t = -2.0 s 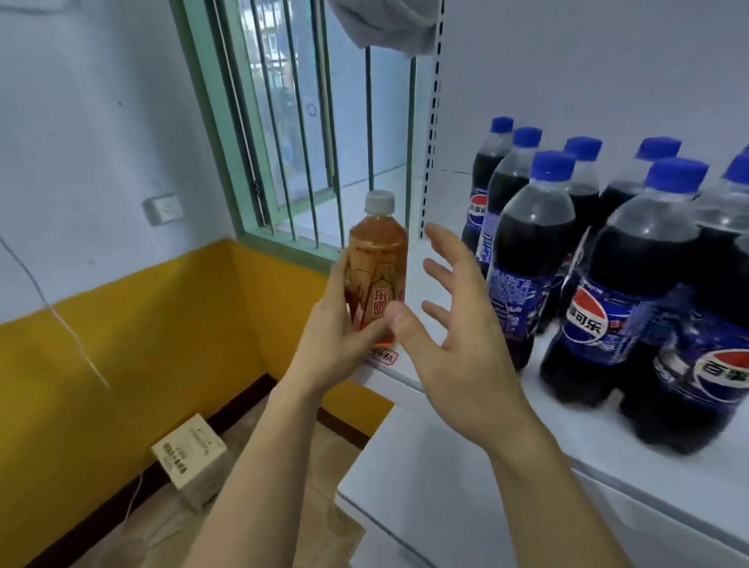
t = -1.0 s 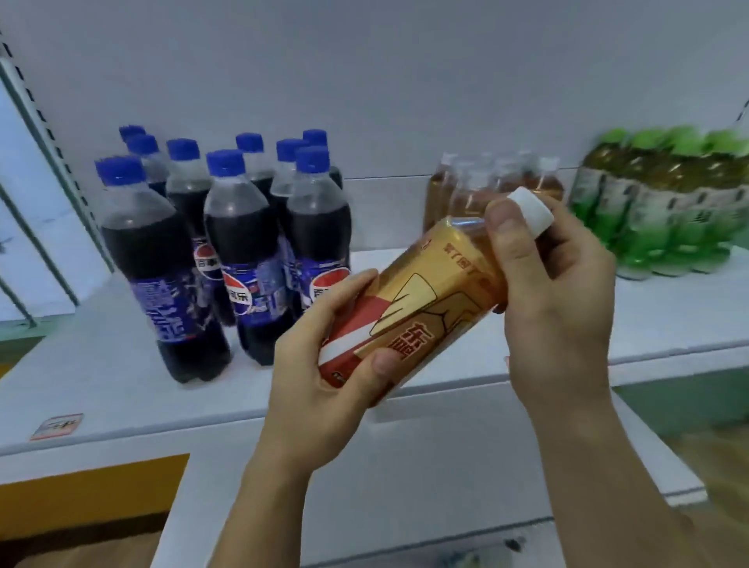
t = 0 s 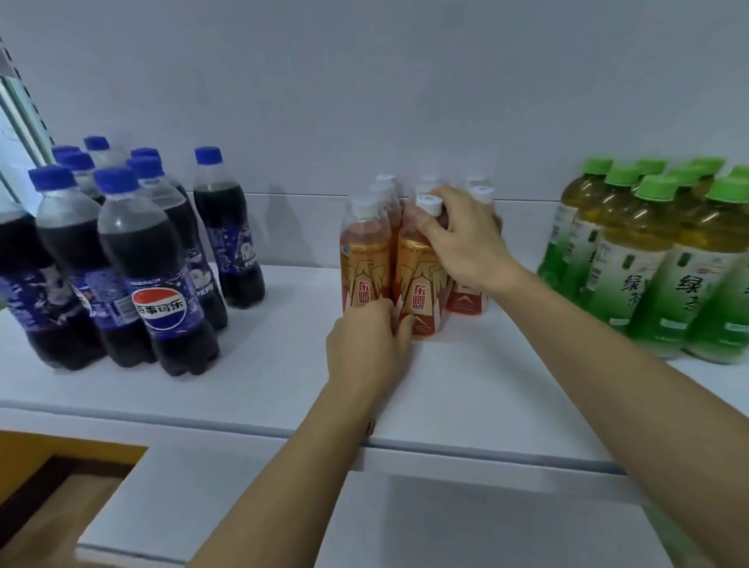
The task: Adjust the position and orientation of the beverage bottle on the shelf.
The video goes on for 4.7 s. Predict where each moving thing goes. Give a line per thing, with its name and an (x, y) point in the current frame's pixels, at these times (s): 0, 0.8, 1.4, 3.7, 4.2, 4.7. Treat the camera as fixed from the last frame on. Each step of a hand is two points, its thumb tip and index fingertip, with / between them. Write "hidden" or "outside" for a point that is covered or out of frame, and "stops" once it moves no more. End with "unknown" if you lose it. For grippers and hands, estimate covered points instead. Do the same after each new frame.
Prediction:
left hand: (410, 314)/(395, 328) (142, 342)/(153, 368) outside (69, 220)/(67, 209) outside outside
right hand: (409, 207)/(420, 218) (182, 337)/(177, 313) outside unknown

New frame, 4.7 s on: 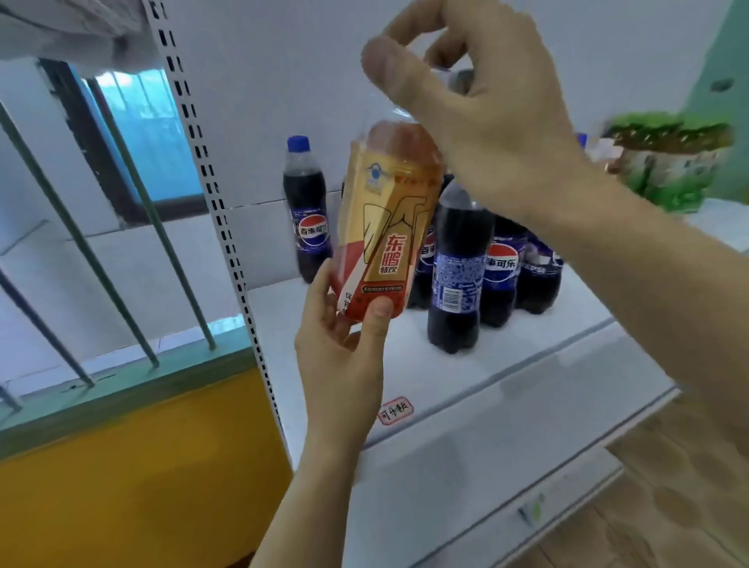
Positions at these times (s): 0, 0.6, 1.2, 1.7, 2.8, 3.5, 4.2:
orange energy drink bottle: (384, 217) (579, 308) outside (744, 182) (669, 181) (663, 179) hidden
Pepsi bottle with blue cap: (460, 263) (460, 263) (460, 263) (460, 263) (460, 263) (460, 263) (455, 249)
Pepsi bottle with blue cap: (541, 267) (541, 267) (541, 267) (541, 267) (541, 267) (541, 267) (542, 224)
left hand: (385, 292)/(340, 255) (491, 349)/(450, 298) (716, 252)/(684, 235) (680, 221)/(660, 203) (641, 237)/(621, 235) (633, 239)/(618, 237) (483, 299)/(453, 273)
right hand: (374, 39)/(391, 52) (638, 258)/(621, 237) outside (720, 187)/(746, 143) (650, 211)/(665, 158) (658, 243)/(662, 236) (547, 277)/(536, 230)

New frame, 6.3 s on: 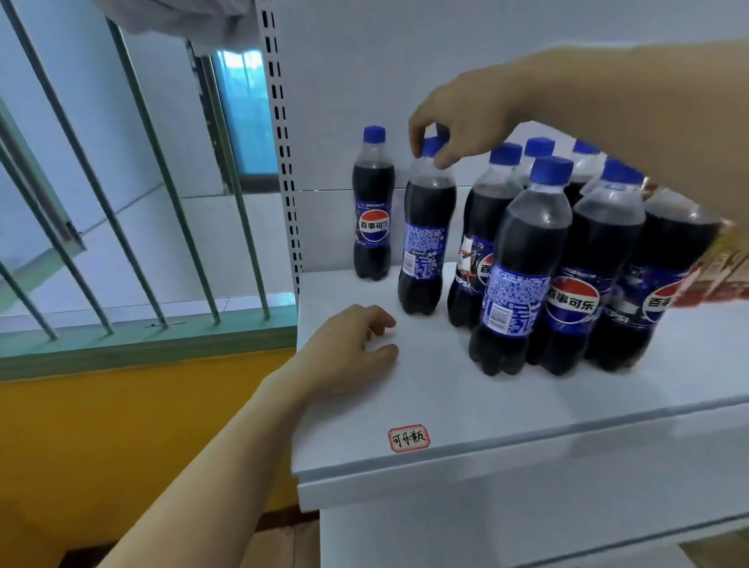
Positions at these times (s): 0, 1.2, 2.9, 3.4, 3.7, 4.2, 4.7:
Pepsi bottle with blue cap: (426, 228) (414, 199) stops
Pepsi bottle with blue cap: (482, 240) (482, 240) (482, 240) (482, 240) (475, 223) (460, 207) (454, 206)
left hand: (396, 345)/(394, 319) (422, 270)/(390, 252) (355, 225)/(347, 231) (437, 294)/(425, 282) (424, 298)/(429, 291) (454, 288)/(464, 264) (453, 295)/(462, 265)
right hand: (432, 165)/(423, 155) (401, 145)/(410, 133) (430, 135)/(444, 143) (485, 172)/(488, 174) (466, 151)/(468, 154) (454, 147)/(462, 147) (452, 147)/(458, 143)

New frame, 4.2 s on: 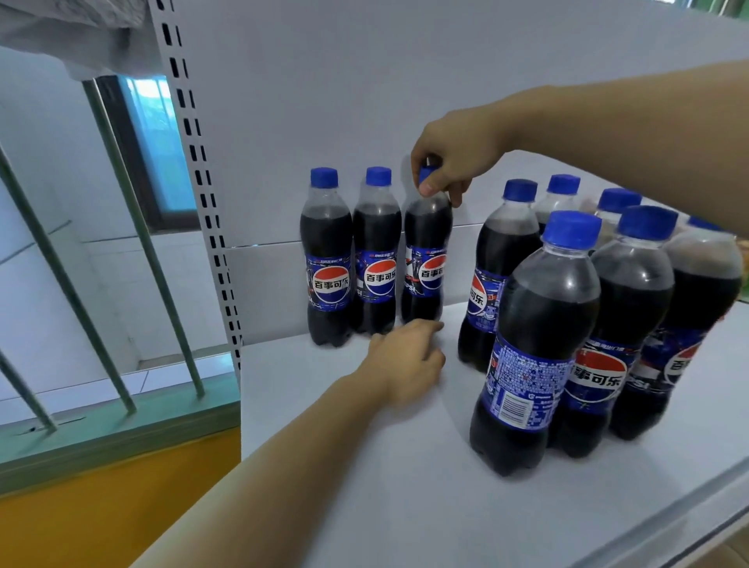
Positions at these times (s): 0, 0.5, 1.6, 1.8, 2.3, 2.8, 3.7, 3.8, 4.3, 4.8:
Pepsi bottle with blue cap: (497, 275) (497, 275) (419, 251) (374, 270) (349, 280) (350, 281) (350, 281) (350, 281) (349, 277) (339, 277)
Pepsi bottle with blue cap: (538, 349) (538, 349) (538, 349) (538, 349) (538, 349) (538, 349) (478, 337) (479, 338) (422, 285) (407, 276)
left hand: (433, 349)/(439, 317) (432, 356)/(436, 318) (408, 354)/(386, 315) (369, 362)/(348, 325) (352, 365)/(327, 326) (352, 353)/(344, 351) (497, 413)/(476, 349) (495, 409)/(470, 337) (377, 325)/(326, 291) (360, 355)/(321, 306)
right hand: (419, 189)/(427, 188) (416, 189)/(421, 184) (429, 172)/(417, 166) (378, 200)/(365, 196) (345, 213)/(332, 209) (562, 228)/(503, 224) (499, 265)/(469, 255) (497, 249)/(490, 247) (404, 196)/(411, 198) (385, 203)/(396, 202)

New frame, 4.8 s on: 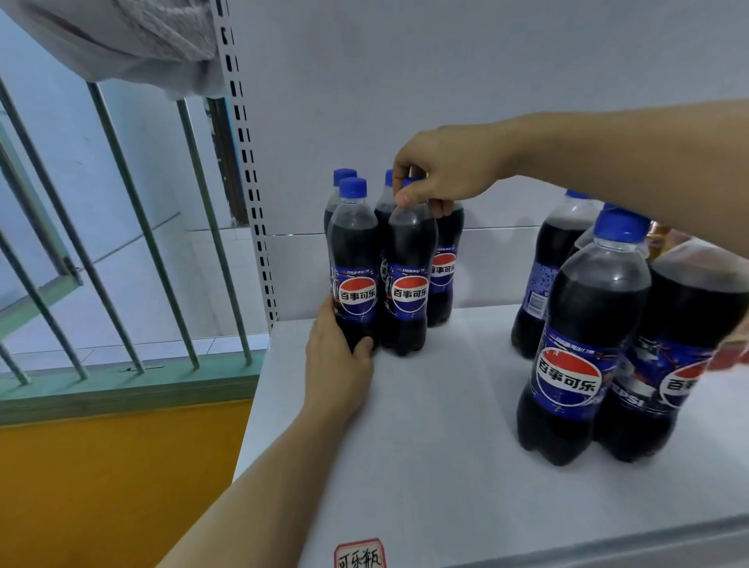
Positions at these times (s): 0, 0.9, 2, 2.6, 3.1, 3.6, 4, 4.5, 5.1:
Pepsi bottle with blue cap: (583, 340) (592, 342) (461, 264) (465, 255) stops
Pepsi bottle with blue cap: (673, 345) (673, 345) (673, 345) (673, 345) (678, 337) (527, 335) (362, 276) (359, 289) (367, 292)
left hand: (366, 339)/(337, 291) (554, 431)/(522, 339) (482, 373)/(465, 324) (500, 372)/(495, 325) (642, 461)/(597, 360) (523, 448)/(507, 375) (392, 352)/(349, 302) (376, 362)/(342, 318) (562, 421)/(559, 363)
right hand: (392, 200)/(405, 200) (598, 236)/(580, 237) (450, 206)/(455, 201) (677, 141)/(660, 103) (639, 347)/(700, 295) (503, 365)/(544, 300) (330, 289)/(376, 231) (329, 313)/(377, 254) (592, 374)/(612, 335)

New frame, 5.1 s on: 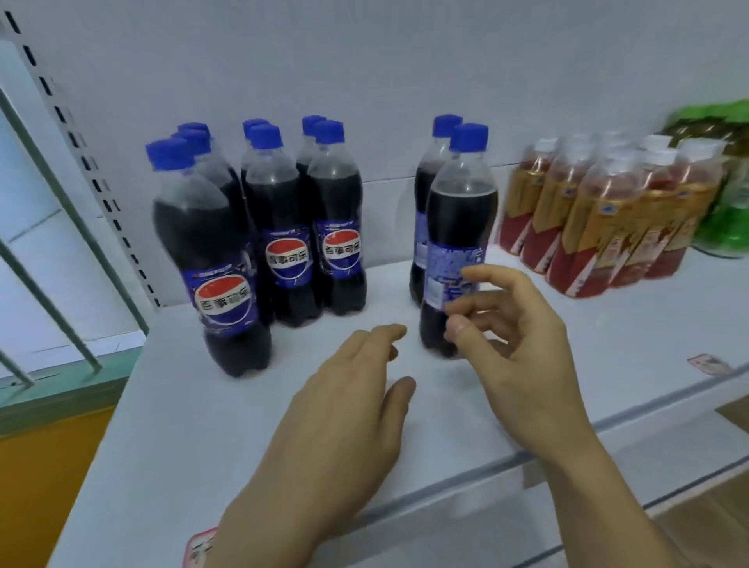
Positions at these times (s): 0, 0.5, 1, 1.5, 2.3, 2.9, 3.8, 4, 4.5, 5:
Pepsi bottle with blue cap: (458, 240) (463, 230) (448, 240) (468, 245) (281, 242) (279, 255) (286, 252) stops
Pepsi bottle with blue cap: (429, 205) (429, 205) (429, 205) (429, 205) (429, 205) (429, 205) (432, 217) (429, 219) (430, 223) (429, 232)
left hand: (417, 373)/(417, 315) (506, 321)/(433, 294) (487, 333)/(422, 278) (467, 347)/(454, 281) (227, 323)/(169, 270) (257, 347)/(204, 280) (473, 298)/(403, 261) (476, 306)/(418, 259) (453, 305)/(428, 267) (430, 319)/(410, 273)
right hand: (452, 321)/(463, 280) (466, 254)/(469, 185) (442, 284)/(448, 218) (451, 291)/(459, 217) (260, 253)/(295, 190) (256, 273)/(299, 212) (457, 230)/(442, 196) (447, 232)/(438, 204) (431, 239)/(445, 207) (432, 242)/(433, 203)

